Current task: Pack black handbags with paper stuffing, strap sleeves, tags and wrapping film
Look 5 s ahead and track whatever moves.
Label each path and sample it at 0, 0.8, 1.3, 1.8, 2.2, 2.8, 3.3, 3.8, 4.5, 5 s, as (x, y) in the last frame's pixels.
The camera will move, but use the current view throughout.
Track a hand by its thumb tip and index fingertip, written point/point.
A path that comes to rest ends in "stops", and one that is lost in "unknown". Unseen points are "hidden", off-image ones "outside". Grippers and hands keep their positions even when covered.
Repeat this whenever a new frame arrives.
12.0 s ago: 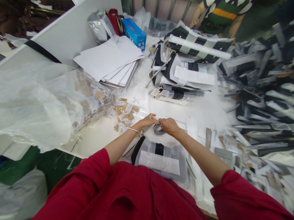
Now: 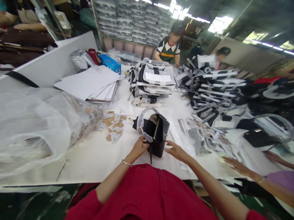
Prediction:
black handbag with gold clasp and wrapped handle: (155, 133) (159, 130) (166, 137) (164, 136) (163, 134) (161, 130) (162, 132) (162, 131) (165, 132) (166, 133)
small clear plastic strap sleeve: hidden hidden hidden hidden hidden hidden hidden hidden (195, 135) (190, 143)
left hand: (149, 145)/(149, 138) (167, 146)/(164, 151) (165, 149)/(165, 154) (163, 149)/(161, 153) (163, 148)/(160, 153) (165, 144)/(161, 149) (163, 146)/(160, 150) (165, 146)/(160, 150) (164, 147)/(162, 151) (161, 150)/(160, 147)
right hand: (166, 148)/(165, 140) (165, 153)/(164, 149) (170, 125)/(168, 118) (174, 131)/(174, 132) (175, 138)/(174, 137) (171, 138)/(167, 137) (226, 162)/(224, 165) (226, 158)/(224, 158) (194, 139)/(191, 139) (190, 143)/(188, 140)

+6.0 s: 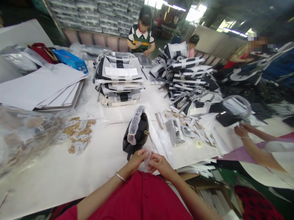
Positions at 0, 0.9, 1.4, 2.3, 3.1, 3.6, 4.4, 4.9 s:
small clear plastic strap sleeve: (149, 160) (158, 146) (123, 166) (109, 173) (110, 175) (114, 176) (124, 165) (127, 159)
left hand: (149, 152)/(151, 153) (135, 151)/(131, 154) (127, 168)/(123, 169) (113, 172)/(112, 175) (113, 175)/(114, 175) (118, 173)/(118, 172) (126, 155)/(124, 159) (131, 147)/(130, 148)
right hand: (150, 160)/(150, 160) (160, 144)/(161, 144) (124, 168)/(127, 159) (123, 159)/(128, 160) (120, 162)/(122, 160) (122, 163)/(123, 161) (132, 157)/(132, 156) (132, 147)/(134, 150)

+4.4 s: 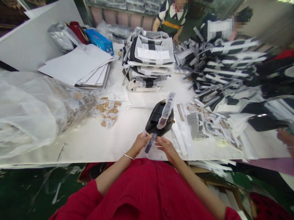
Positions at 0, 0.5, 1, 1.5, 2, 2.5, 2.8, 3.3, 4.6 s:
small clear plastic strap sleeve: (150, 144) (152, 139) (152, 139) (155, 134) (155, 135) (154, 133) (152, 134) (155, 138) (155, 142)
left hand: (152, 136)/(149, 139) (156, 130)/(154, 131) (155, 132)/(153, 133) (155, 132)/(156, 132) (153, 136)/(157, 134) (156, 130)/(156, 136) (157, 131)/(155, 135) (160, 133)/(157, 136) (161, 134)/(158, 135)
right hand: (158, 138)/(156, 138) (159, 130)/(158, 133) (157, 128)/(157, 133) (157, 126)/(158, 132) (156, 127)/(158, 131) (158, 128)/(158, 134) (159, 128)/(159, 133) (212, 131)/(209, 132) (206, 144)/(208, 147)

